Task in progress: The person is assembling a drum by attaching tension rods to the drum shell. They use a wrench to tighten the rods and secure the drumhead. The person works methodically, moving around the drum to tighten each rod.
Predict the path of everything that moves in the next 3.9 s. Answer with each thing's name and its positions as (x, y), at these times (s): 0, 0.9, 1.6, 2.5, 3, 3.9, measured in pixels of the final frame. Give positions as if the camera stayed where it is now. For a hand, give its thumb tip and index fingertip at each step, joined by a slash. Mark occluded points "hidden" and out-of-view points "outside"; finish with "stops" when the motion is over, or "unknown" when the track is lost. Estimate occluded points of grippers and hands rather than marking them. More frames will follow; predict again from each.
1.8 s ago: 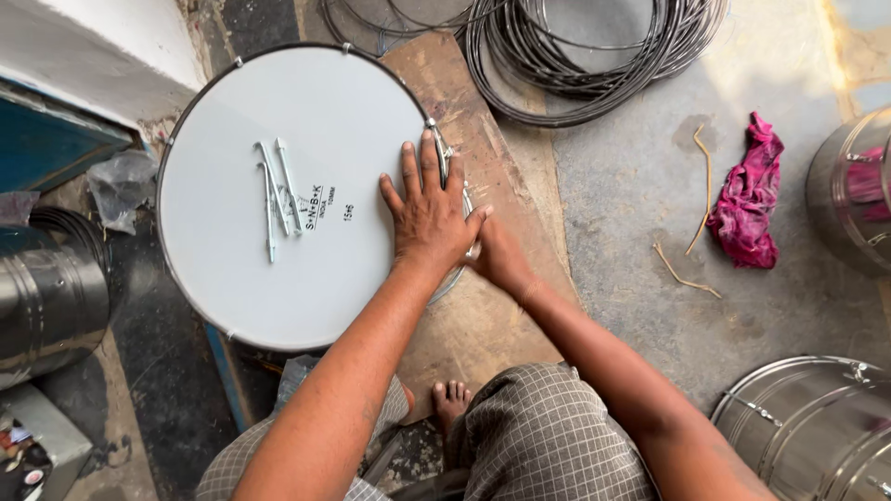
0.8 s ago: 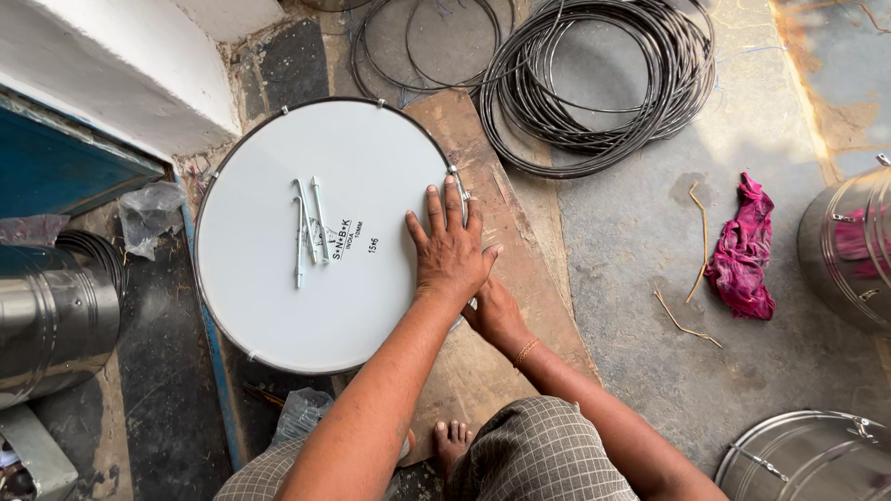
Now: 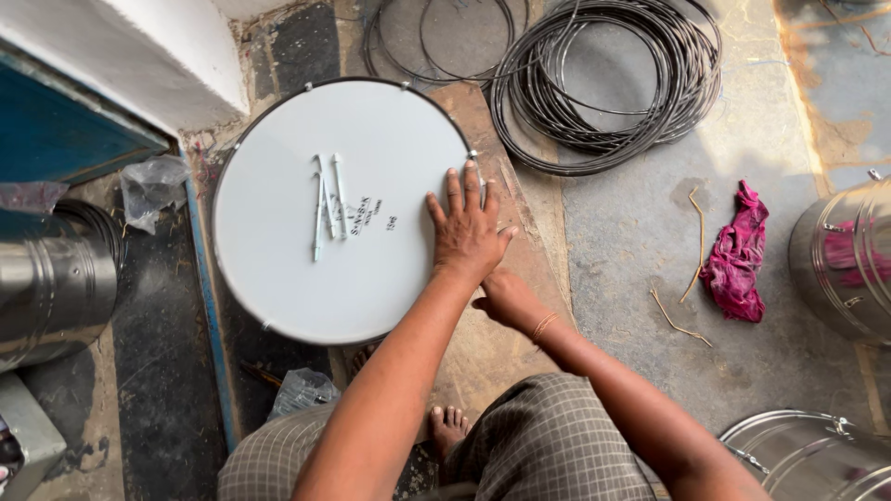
steel drum with white printed drumhead: (347, 213) (358, 227) stops
hooked metal tension rod: (341, 196) (353, 229) (327, 235) (339, 239) (354, 239) (341, 244)
left hand: (516, 229)/(491, 177) (367, 275)/(352, 243) (318, 232)/(321, 235) (341, 238)/(344, 240) (358, 240)/(356, 240) (334, 241)/(341, 243)
right hand: (476, 299)/(476, 279) (375, 243)/(384, 240) (389, 279)/(358, 249) (360, 287)/(376, 270) (372, 287)/(391, 266) (365, 298)/(385, 275)

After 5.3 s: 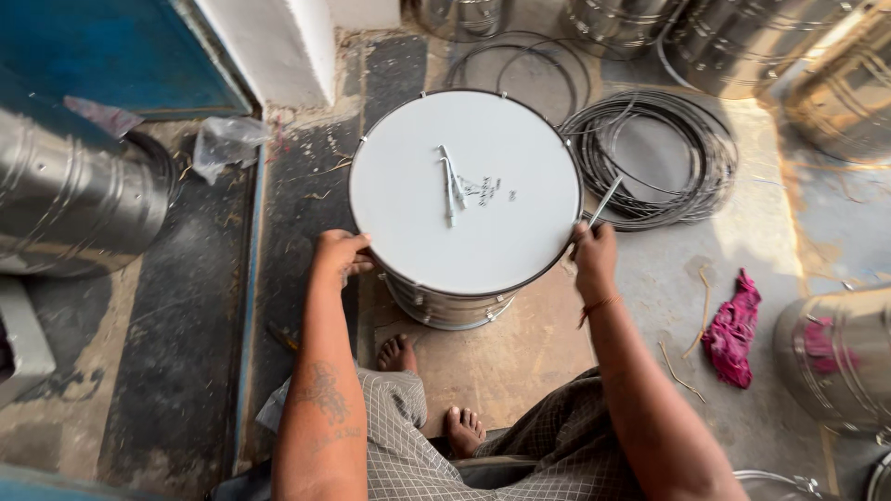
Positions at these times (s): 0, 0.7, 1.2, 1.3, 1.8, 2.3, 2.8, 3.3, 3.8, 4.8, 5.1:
steel drum with white printed drumhead: (464, 202) (503, 167) (503, 167) (503, 167) (514, 144) (515, 142) (532, 136) (555, 130) (576, 127) (609, 151) (611, 154)
hooked metal tension rod: (601, 205) (481, 235) (511, 227) (543, 209) (543, 267) (534, 270) (540, 263) (534, 269) hidden hidden hidden
left hand: (369, 234)/(368, 241) (487, 213)/(486, 214) (513, 227)/(507, 227) (517, 238)/(504, 234) (525, 285)/(508, 264) (522, 286)/(506, 264) (543, 264)/(539, 253) (534, 260)/(529, 253) (589, 238)/(571, 175) (570, 244)/(559, 187) (569, 245)/(561, 187)
right hand: (579, 223)/(582, 232) (483, 251)/(488, 243) (521, 203)/(523, 197) (556, 195)/(561, 189) (557, 263)/(565, 257) (541, 273)/(550, 263) (540, 275)/(546, 266) (534, 280)/(542, 274) (530, 304)/(534, 302) (510, 288)/(525, 276) (519, 289)/(533, 269)

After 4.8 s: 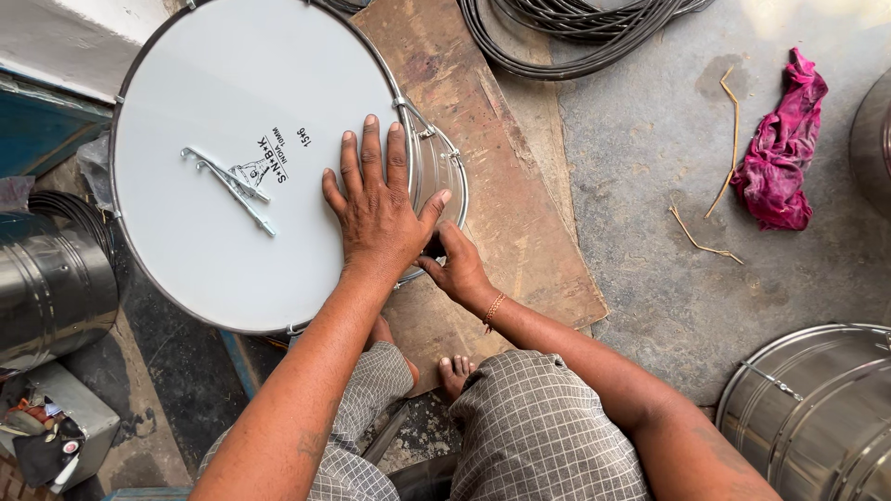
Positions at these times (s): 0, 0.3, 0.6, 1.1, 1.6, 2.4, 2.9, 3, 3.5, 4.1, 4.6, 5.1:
steel drum with white printed drumhead: (276, 164) (281, 167) (277, 168) (278, 169) (278, 167) (289, 162) (293, 158) (291, 161) (282, 167) (269, 173) (306, 180) (306, 180)
hooked metal tension rod: (241, 200) (241, 200) (241, 200) (241, 200) (241, 200) (241, 200) (241, 200) (241, 200) (241, 200) (241, 200) (296, 168) (271, 225)
left hand: (446, 198)/(394, 131) (447, 198)/(396, 130) (444, 199)/(394, 131) (446, 197)/(394, 131) (444, 195)/(399, 127) (449, 183)/(407, 120) (450, 183)/(409, 118) (448, 185)/(407, 122) (454, 181)/(410, 118) (446, 173)/(398, 122) (288, 233)/(284, 224) (295, 209)/(304, 211)
right hand: (416, 261)/(429, 239) (421, 263)/(426, 235) (420, 263)/(423, 240) (476, 189)/(480, 175) (432, 260)/(444, 229) (451, 240)/(445, 219) (441, 243)/(438, 215) (441, 240)/(438, 213) (453, 238)/(444, 222) (470, 268)/(468, 244) (326, 187)/(337, 169) (323, 261)/(302, 234)

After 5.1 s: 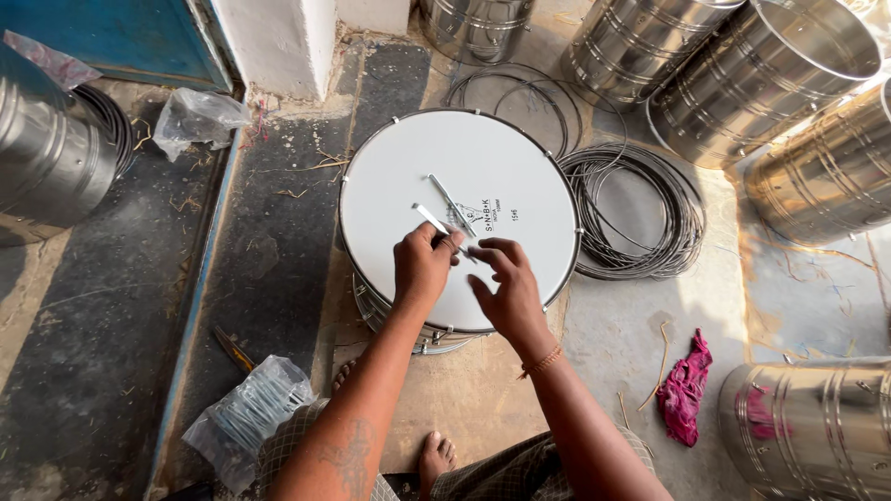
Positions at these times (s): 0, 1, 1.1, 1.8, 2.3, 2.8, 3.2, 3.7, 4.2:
steel drum with white printed drumhead: (458, 227) (458, 227) (458, 227) (458, 227) (458, 227) (446, 223) (449, 207) (426, 210) (426, 210)
hooked metal tension rod: (444, 232) (436, 231) (439, 230) (409, 235) (449, 241) (518, 318) (600, 218) (539, 279) (540, 299)
left hand: (460, 234)/(456, 239) (449, 228)/(447, 233) (452, 228)/(449, 234) (429, 241)/(426, 244) (459, 238)/(440, 251) (340, 168)/(328, 171) (360, 269)/(356, 281) (493, 338)/(486, 327) (516, 342)/(512, 360)
right hand: (468, 276)/(472, 251) (496, 273)/(480, 251) (491, 275)/(474, 249) (434, 289)/(447, 269) (450, 278)/(448, 262) (502, 329)/(503, 330) (574, 228)/(574, 237) (521, 298)/(521, 291) (546, 295)/(535, 286)

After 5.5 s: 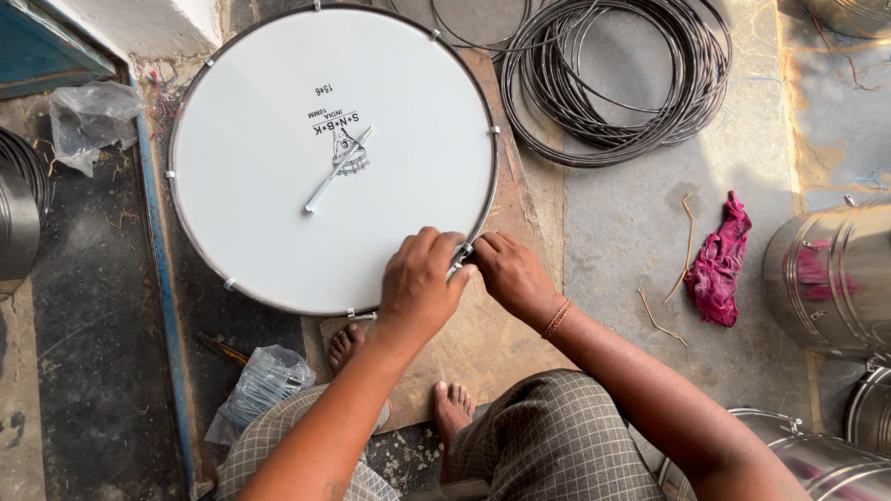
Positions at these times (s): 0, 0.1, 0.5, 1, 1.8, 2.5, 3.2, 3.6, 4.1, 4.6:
steel drum with white printed drumhead: (333, 161) (332, 161) (348, 145) (395, 156) (404, 158) (403, 156) (397, 162) (392, 158) (385, 150) (379, 151)
hooked metal tension rod: (459, 259) (469, 250) (482, 235) (521, 243) (490, 251) hidden hidden hidden hidden hidden
left hand: (473, 269)/(458, 243) (477, 257)/(464, 237) (479, 243)/(472, 239) (528, 206)/(510, 193) (560, 196)/(533, 140) (560, 194)/(532, 141) (546, 196)/(518, 148) (541, 193)/(519, 147) (546, 188)/(526, 143) (548, 187)/(526, 144)
right hand: (476, 259)/(478, 250) (483, 261)/(473, 239) (508, 274)/(504, 268) (494, 270)/(495, 263) (485, 260)/(500, 240) (484, 254)/(494, 234) (522, 214)/(531, 202) (476, 261)/(489, 243) (476, 252)/(484, 232) (478, 253)/(486, 233)

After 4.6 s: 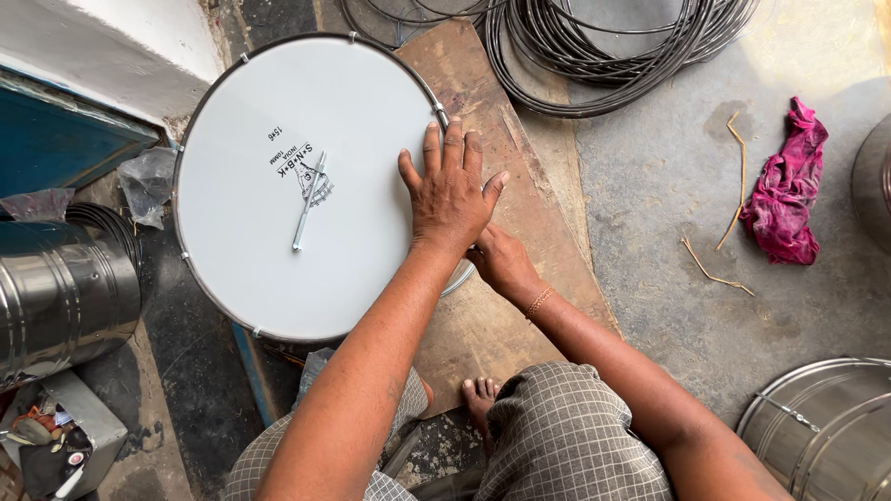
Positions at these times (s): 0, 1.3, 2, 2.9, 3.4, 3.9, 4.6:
steel drum with white printed drumhead: (319, 189) (387, 211) (387, 211) (387, 211) (342, 207) (357, 184) (348, 188)
hooked metal tension rod: (309, 202) (297, 238) hidden hidden hidden (330, 392) (330, 392)
small steel wrench: hidden hidden hidden hidden outside (520, 287) (511, 327)
left hand: (503, 176)/(471, 136) (313, 247)/(308, 252) (356, 377)/(363, 376) (369, 332)/(359, 324) (375, 342)/(363, 330) (445, 308)/(425, 294) (473, 273)/(447, 271)
right hand: (461, 253)/(464, 231) (522, 411)/(513, 382) (508, 416)/(508, 401) outside outside (522, 299)/(515, 304) (498, 347)/(508, 335)

